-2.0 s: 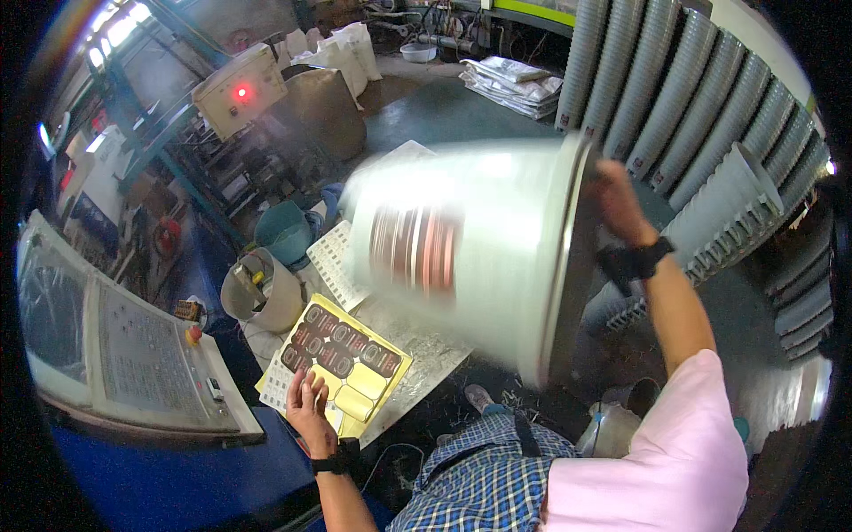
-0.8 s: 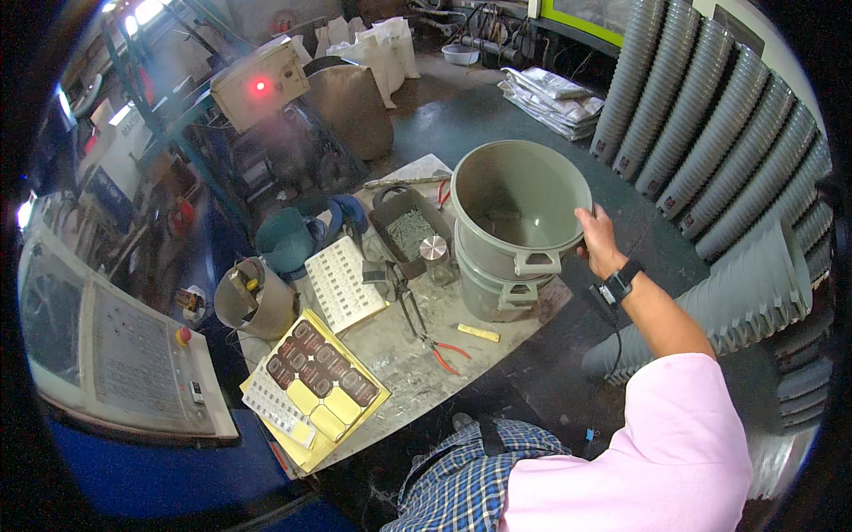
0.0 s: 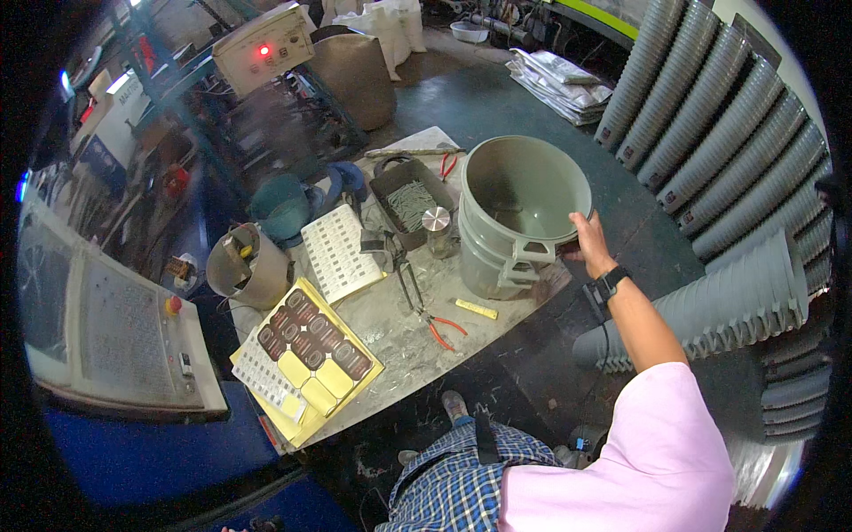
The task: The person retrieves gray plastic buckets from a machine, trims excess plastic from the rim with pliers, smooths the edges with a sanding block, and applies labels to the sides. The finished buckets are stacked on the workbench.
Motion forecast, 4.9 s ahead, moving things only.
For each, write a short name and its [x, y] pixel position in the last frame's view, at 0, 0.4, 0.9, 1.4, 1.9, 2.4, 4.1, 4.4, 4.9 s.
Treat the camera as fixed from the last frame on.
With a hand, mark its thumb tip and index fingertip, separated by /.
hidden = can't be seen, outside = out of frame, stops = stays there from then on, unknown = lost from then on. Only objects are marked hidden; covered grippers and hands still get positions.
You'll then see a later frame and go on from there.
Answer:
blue sliding machine door with black handle: [246, 521] outside outside hidden hidden hidden hidden hidden hidden
left hand: [230, 531]/[229, 529] [240, 526]/[238, 527] outside outside outside outside outside outside outside
right hand: [573, 214]/[577, 207] [565, 232]/[562, 215] [564, 234]/[556, 223] [555, 236]/[556, 223] [474, 325]/[463, 313] [270, 512]/[273, 517] unknown

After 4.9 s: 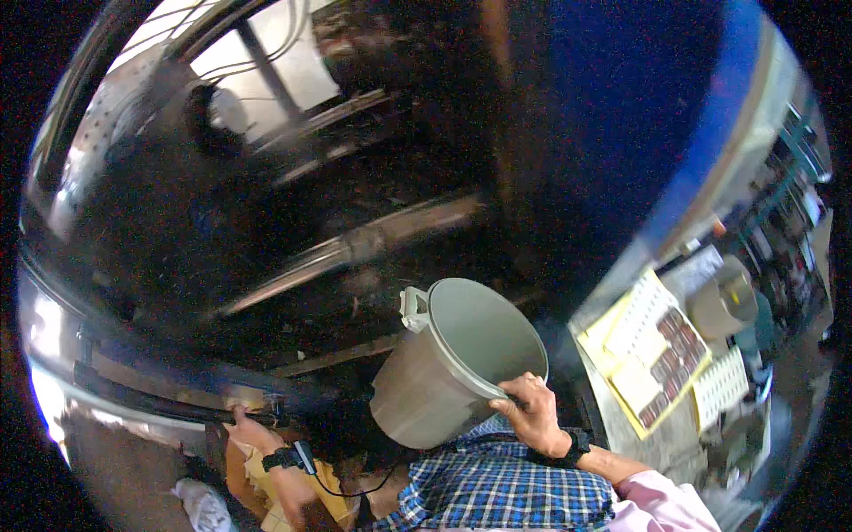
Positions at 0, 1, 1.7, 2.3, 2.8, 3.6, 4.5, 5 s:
gray plastic bucket: [459, 363] [601, 457] [649, 465] [681, 450] [686, 432] [697, 439] [704, 436] [704, 440]
blue sliding machine door with black handle: [160, 415] [484, 356] [636, 289] stops
orange-handled cutting pliers: [661, 486] [661, 486] [661, 486] [661, 486] [647, 476] [700, 465] [690, 450] [652, 510]
left hand: [233, 406]/[229, 406] [476, 361]/[469, 346] [572, 322]/[540, 328] [649, 470]/[650, 457] [656, 446]/[660, 448] [668, 463]/[670, 458] [707, 436]/[709, 431] [773, 412]/[774, 403]
right hand: [490, 403]/[498, 389] [618, 524]/[618, 518] [656, 523]/[655, 517] [669, 500]/[668, 492] [630, 484]/[642, 483] [696, 479]/[700, 473] [694, 459]/[697, 457] [647, 515]/[645, 514]

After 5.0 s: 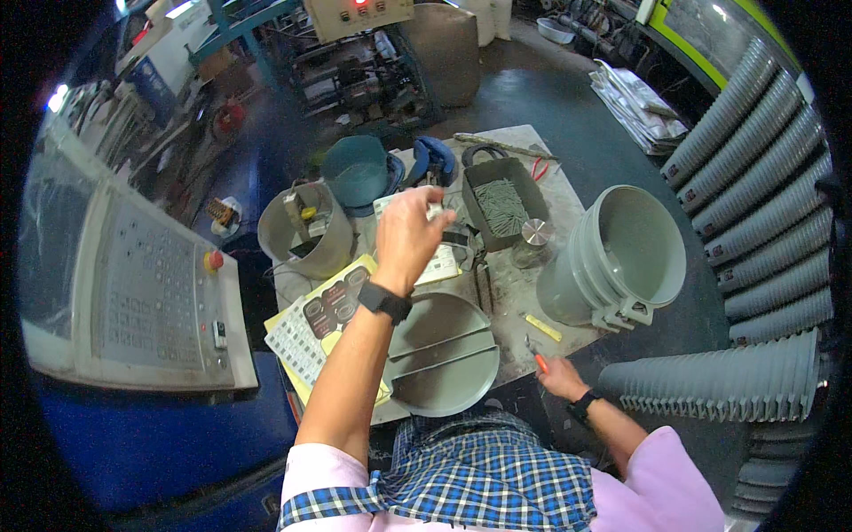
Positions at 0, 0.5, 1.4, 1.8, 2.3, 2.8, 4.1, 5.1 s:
gray plastic bucket: [439, 352] [439, 352] [456, 423] [434, 464] [440, 461] [446, 461] [446, 463] [401, 409]
orange-handled cutting pliers: [538, 356] [519, 326] stops
yellow-handled trimming knife: [542, 327] [542, 327] [542, 327] [525, 316] [539, 381] [541, 474] [522, 467] [524, 402]
left hand: [443, 217]/[430, 210] [354, 364]/[353, 361] [399, 449]/[382, 427] [410, 530]/[383, 514] [481, 505]/[462, 494] [500, 515]/[488, 499] [502, 520]/[492, 503] [462, 447]/[458, 434]
right hand: [540, 371]/[540, 369] [501, 359]/[510, 342] [523, 356]/[506, 347] [537, 322]/[535, 318] [535, 375]/[520, 354] [543, 493]/[528, 478] [522, 481]/[514, 467] [521, 411]/[522, 395]

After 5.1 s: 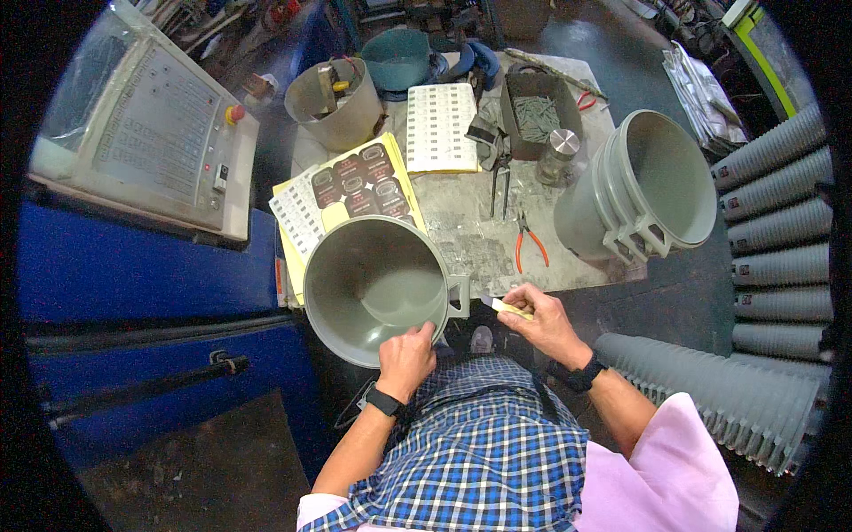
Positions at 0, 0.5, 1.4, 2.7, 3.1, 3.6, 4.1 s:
gray plastic bucket: [379, 290] [387, 287] [403, 278] [379, 308] [407, 324] [410, 334] [410, 340]
yellow-handled trimming knife: [509, 309] [494, 300] [497, 255] [488, 287] [480, 346] [482, 364] [474, 364]
left hand: [430, 346]/[429, 330] [443, 334]/[445, 307] [458, 327]/[457, 305] [416, 374]/[431, 343] [422, 405]/[428, 387] [428, 424]/[432, 403] [432, 428]/[431, 409]
right hand: [502, 315]/[509, 299] [500, 314]/[498, 306] [513, 267]/[509, 257] [494, 274]/[487, 288] [486, 369]/[478, 349] [487, 385]/[477, 365] [480, 384]/[475, 362]

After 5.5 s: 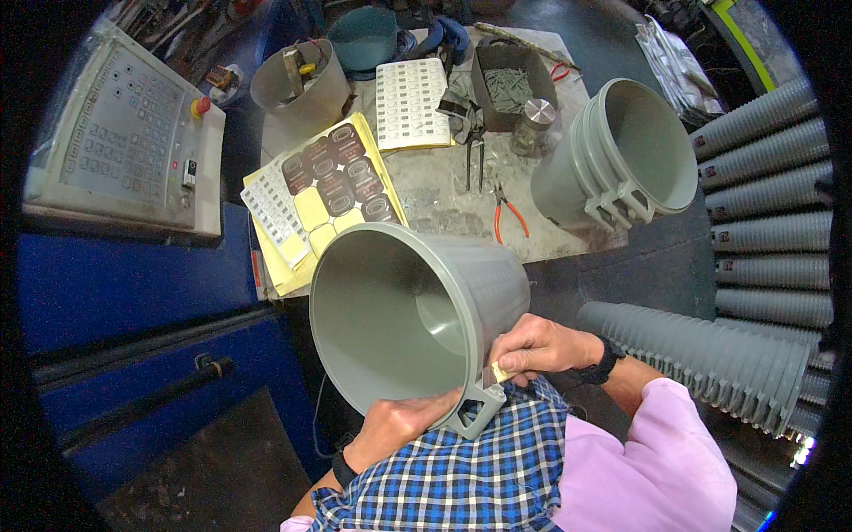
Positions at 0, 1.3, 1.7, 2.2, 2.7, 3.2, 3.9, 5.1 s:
gray plastic bucket: [413, 322] [409, 327] [386, 332] [395, 322] [393, 322] [382, 311] [410, 202] [432, 189]
yellow-handled trimming knife: [501, 371] [503, 356] [583, 220] [458, 353] [453, 339] [506, 229] stops
left hand: [432, 415]/[461, 391] [437, 420]/[454, 395] [430, 411]/[426, 394] [423, 372]/[415, 359] [417, 364]/[410, 354] [351, 301]/[352, 291] [361, 234]/[349, 228] [341, 232]/[318, 239]
right hand: [500, 363]/[494, 376] [497, 375]/[487, 369] [561, 242]/[563, 237] [457, 372]/[448, 338] [450, 336]/[462, 307] [514, 214]/[517, 218] [485, 237]/[478, 243] [498, 240]/[496, 237]

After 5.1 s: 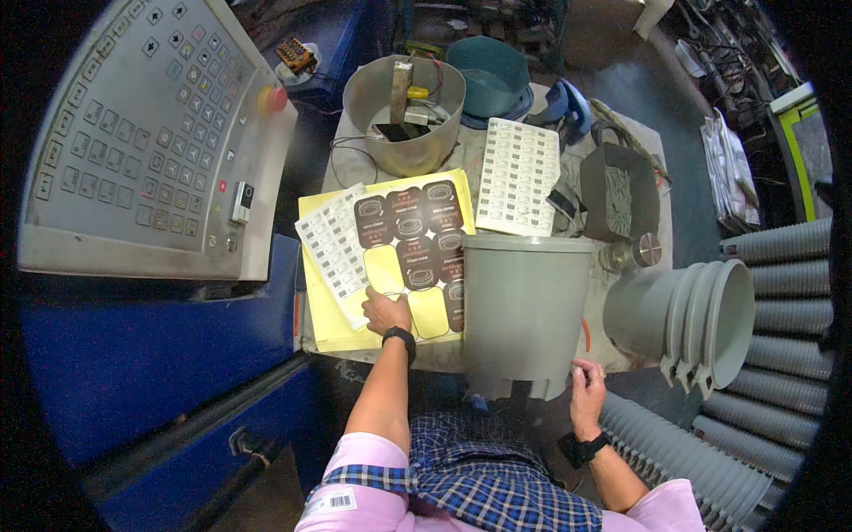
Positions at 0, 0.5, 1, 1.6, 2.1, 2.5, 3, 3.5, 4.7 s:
yellow sheet of brown labels: [415, 258] [395, 270] [382, 327] [393, 332] [401, 292] [415, 248] stops
brown product label: [418, 263] [418, 263] [401, 315] [408, 323] [459, 285] [467, 299] [484, 344] [528, 315] [534, 308]
left hand: [403, 297]/[374, 295] [390, 304]/[392, 291] [395, 367]/[399, 347] [402, 382]/[404, 359] [371, 337]/[379, 329] [382, 309]/[364, 299] [486, 346]/[484, 330] [538, 303]/[527, 300] [517, 338]/[477, 302]
right hand: [580, 372]/[577, 366] [466, 367]/[464, 354] [416, 374]/[421, 364] [419, 393]/[427, 382] [502, 307]/[497, 306] [503, 346]/[511, 343] [542, 396]/[549, 367] [562, 356]/[557, 359] [553, 347]/[562, 363]

